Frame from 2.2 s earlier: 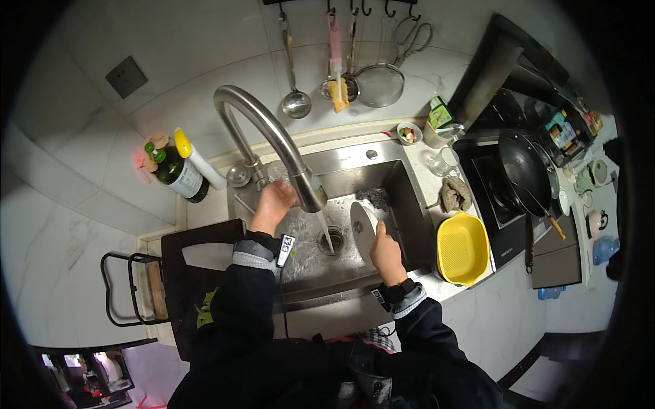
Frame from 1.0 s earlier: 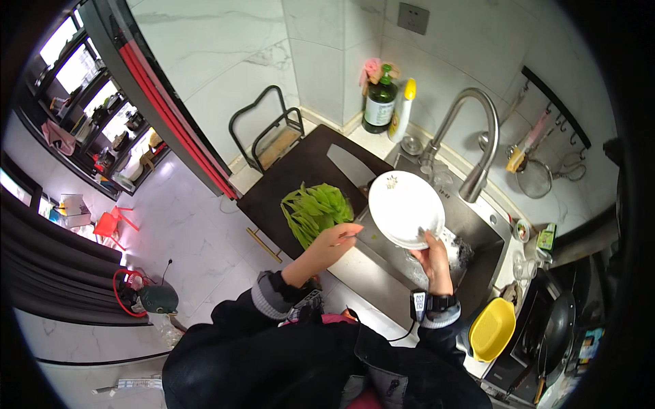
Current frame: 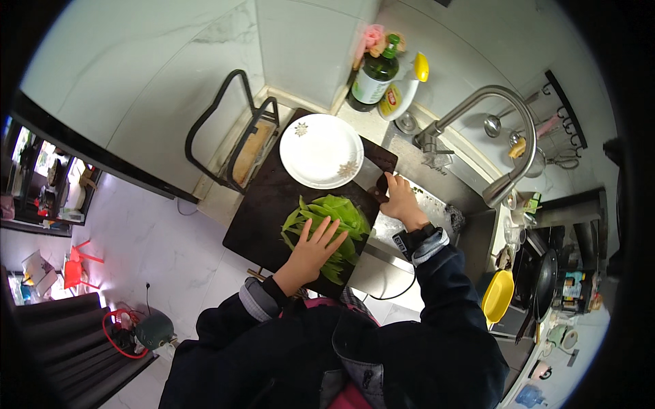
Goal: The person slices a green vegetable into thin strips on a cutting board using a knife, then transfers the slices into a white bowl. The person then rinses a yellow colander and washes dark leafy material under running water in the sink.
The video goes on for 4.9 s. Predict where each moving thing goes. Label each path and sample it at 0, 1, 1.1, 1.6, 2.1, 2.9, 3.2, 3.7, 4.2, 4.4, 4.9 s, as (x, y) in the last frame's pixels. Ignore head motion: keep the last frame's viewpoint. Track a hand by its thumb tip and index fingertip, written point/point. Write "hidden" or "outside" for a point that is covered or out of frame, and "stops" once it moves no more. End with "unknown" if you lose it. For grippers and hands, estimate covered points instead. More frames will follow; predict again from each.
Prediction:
cleaver with wooden handle: (369, 178) (386, 228) (376, 231) (362, 252) (375, 239) (388, 214) (383, 218) (346, 229) (341, 227) (332, 231) (335, 236)
sliced green vegetable: (330, 229) (330, 229) (330, 229) (334, 224) (353, 203) (328, 152) (322, 152) stops
left hand: (316, 259)/(346, 233) (333, 263)/(340, 225) (333, 262)/(335, 221) (341, 255)/(344, 216) (357, 239)/(357, 201) (318, 156)/(307, 140) (323, 209)/(309, 191) (319, 262)/(312, 225) (302, 232)/(280, 213) (318, 231)/(293, 215) (329, 211)/(307, 193)
right hand: (383, 202)/(386, 170) (407, 251)/(397, 256) (399, 255)/(389, 259) (374, 264)/(365, 262) (393, 255)/(381, 252) (414, 247)/(400, 249) (404, 247)/(393, 250) (378, 248)/(371, 250) (372, 249)/(364, 250) (358, 256)/(353, 257) (354, 258)/(349, 257)

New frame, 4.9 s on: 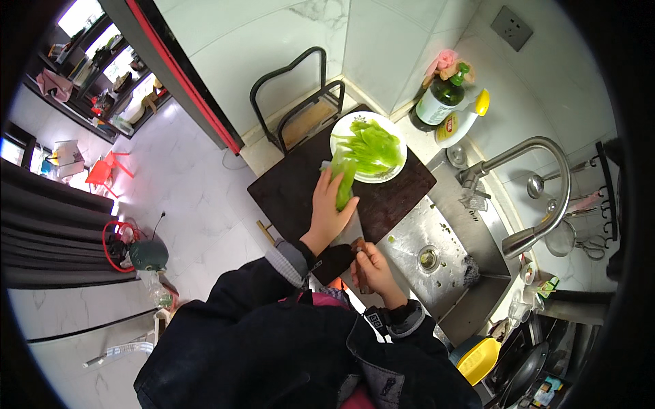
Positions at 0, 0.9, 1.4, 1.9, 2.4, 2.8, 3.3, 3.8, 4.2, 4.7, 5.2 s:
white bowl: (368, 147) (368, 147) (368, 147) (368, 147) (368, 147) (368, 147) (370, 147) (387, 205) (469, 343) hidden hidden
cleaver with wooden handle: (350, 225) (400, 207) (395, 230) (368, 225) (356, 220) stops
sliced green vegetable: (370, 148) (373, 154) (370, 148) (370, 148) (370, 148) (370, 148) (372, 147) (390, 206) (471, 343) hidden hidden
left hand: (354, 200)/(341, 175) (373, 135)/(377, 120) (323, 215)/(326, 209) (333, 205)/(333, 203) (335, 193)/(328, 186) (344, 165)/(348, 162) (344, 172)/(357, 172) (318, 161)/(329, 166) (343, 213)/(351, 212) (438, 324)/(445, 324) (435, 333)/(444, 329)
right hand: (358, 253)/(354, 252) (405, 251)/(394, 249) (397, 282)/(408, 268) (383, 267)/(390, 255) (370, 262)/(380, 252) (390, 221)/(397, 215) (380, 180)/(381, 174) (395, 244)/(393, 232) (448, 376)/(449, 364) unknown

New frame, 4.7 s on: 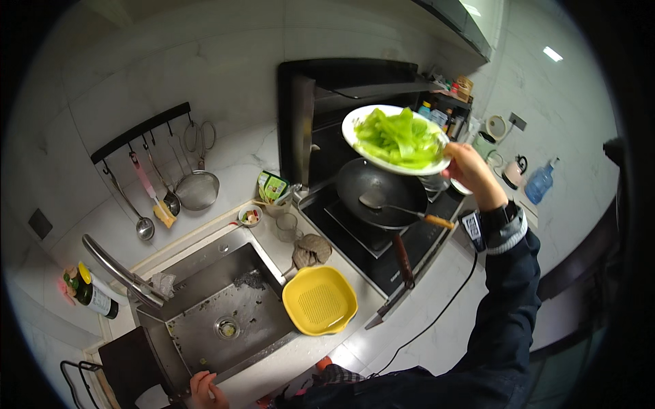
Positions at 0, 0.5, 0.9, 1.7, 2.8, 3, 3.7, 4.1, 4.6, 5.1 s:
white bowl: (397, 140) (362, 82) (355, 77) hidden hidden hidden hidden hidden hidden hidden
sliced green vegetable: (398, 138) (365, 78) (357, 72) hidden hidden hidden hidden hidden hidden hidden
yellow colander: (319, 300) (319, 300) (319, 300) (320, 303) (316, 304) (317, 304) (307, 311) (307, 314) (304, 314) (301, 311)
blue plastic basin: hidden hidden hidden hidden (319, 306) (319, 307) (308, 313) (308, 316) (318, 317) (341, 320)
left hand: (210, 384)/(214, 376) (220, 387)/(219, 377) (226, 388)/(227, 377) (300, 318)/(288, 316) (287, 314)/(288, 314) (286, 310)/(287, 311) (275, 319)/(275, 316) (278, 325)/(273, 323) (275, 323)/(271, 331) (272, 324)/(268, 331)
right hand: (443, 148)/(433, 152) (390, 84)/(382, 84) (381, 74)/(375, 85) (350, 302)/(362, 303) (345, 298)/(345, 306) (344, 297)/(345, 303) (338, 304)/(332, 295) (335, 303)/(333, 297) (341, 297)/(337, 311) (342, 295)/(338, 312)

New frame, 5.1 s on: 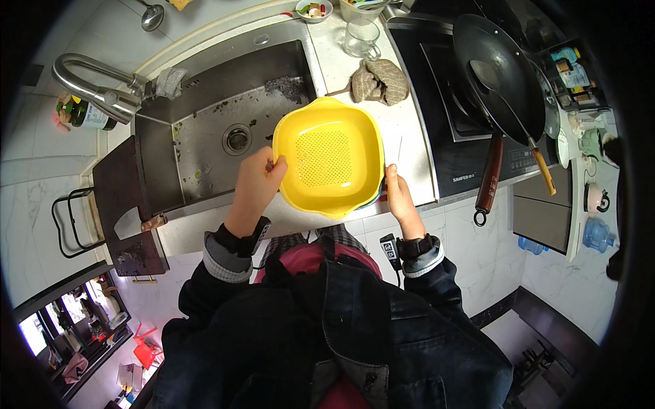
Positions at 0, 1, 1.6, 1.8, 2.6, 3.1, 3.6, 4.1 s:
yellow colander: (329, 157) (221, 135) (245, 133) (246, 135) (236, 130) (187, 106) (200, 70) (194, 86)
blue plastic basin: (372, 196) (336, 157) (304, 124) (293, 117) (231, 96) (246, 106) (251, 138) (198, 158)
dark seaweed: hidden (334, 160) (289, 132) (264, 129) (235, 131) (189, 117) (202, 74) (203, 86)
left hand: (283, 160)/(272, 168) (206, 159)/(192, 148) (241, 157)/(221, 135) (241, 156)/(223, 138) (232, 156)/(220, 137) (172, 135)/(160, 121) (161, 80)/(174, 79) (164, 118)/(161, 99)
right hand: (392, 163)/(374, 178) (373, 182)/(368, 177) (342, 128)/(350, 113) (324, 110)/(336, 103) (257, 87)/(254, 48) (282, 121)/(287, 117) (292, 161)/(296, 150) (234, 157)/(240, 160)

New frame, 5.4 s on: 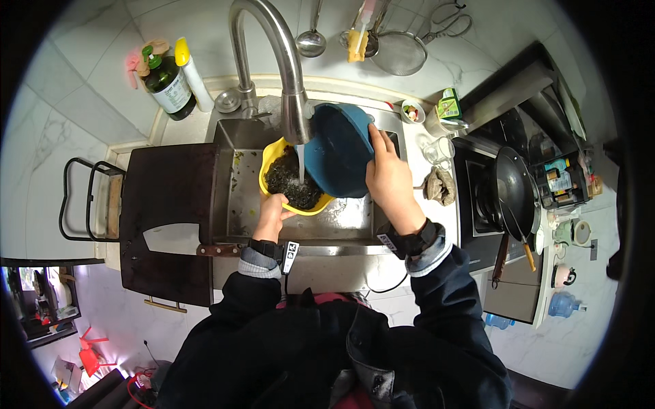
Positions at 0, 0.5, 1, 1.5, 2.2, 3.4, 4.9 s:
yellow colander: (294, 177) (278, 186) (298, 167) (292, 160) (303, 172) (304, 177) (323, 167)
blue plastic basin: (340, 150) (332, 193) (278, 196) (293, 194) (382, 194) (372, 145) (398, 203)
dark seaweed: (292, 179) (272, 188) hidden hidden (303, 174) (303, 179) (323, 169)
left hand: (284, 198)/(278, 185) (273, 212)/(262, 196) (268, 197)/(264, 194) (273, 200)/(272, 198) (283, 201)/(282, 191) (287, 203)/(278, 189) (301, 190)/(298, 177)
right hand: (375, 160)/(377, 123) (371, 187)/(367, 193) (315, 198)/(312, 204) (331, 195)/(331, 203) (406, 222)/(408, 208) (399, 173)/(404, 130) (425, 229)/(433, 203)

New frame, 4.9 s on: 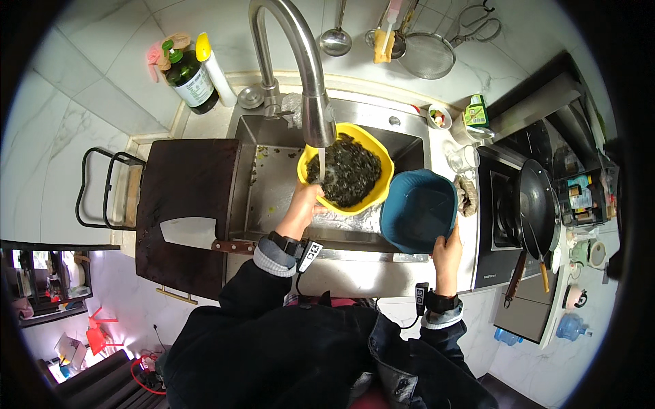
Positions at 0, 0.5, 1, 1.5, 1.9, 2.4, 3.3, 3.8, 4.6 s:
yellow colander: (345, 169) (340, 159) (303, 185) (312, 204) (316, 210) (303, 215) (298, 203) (331, 180) (321, 170)
blue plastic basin: (419, 211) (416, 215) (407, 213) (412, 216) (412, 216) (405, 211) (397, 210) (392, 212) (406, 206)
dark seaweed: (345, 171) (340, 162) (301, 188) (312, 207) (317, 213) (305, 217) (297, 206) (333, 184) (321, 174)
left hand: (322, 191)/(319, 177) (324, 187)/(311, 169) (288, 218)/(275, 197) (285, 231)/(281, 208) (283, 234)/(285, 213) (268, 236)/(270, 214) (264, 226)/(263, 204) (297, 208)/(299, 186) (294, 192)/(291, 175)
right hand: (443, 240)/(454, 214) (441, 243)/(452, 217) (434, 240)/(444, 213) (436, 244)/(447, 219) (437, 244)/(448, 219) (430, 239)/(442, 214) (425, 239)/(433, 218) (413, 237)/(422, 214) (430, 234)/(443, 210)

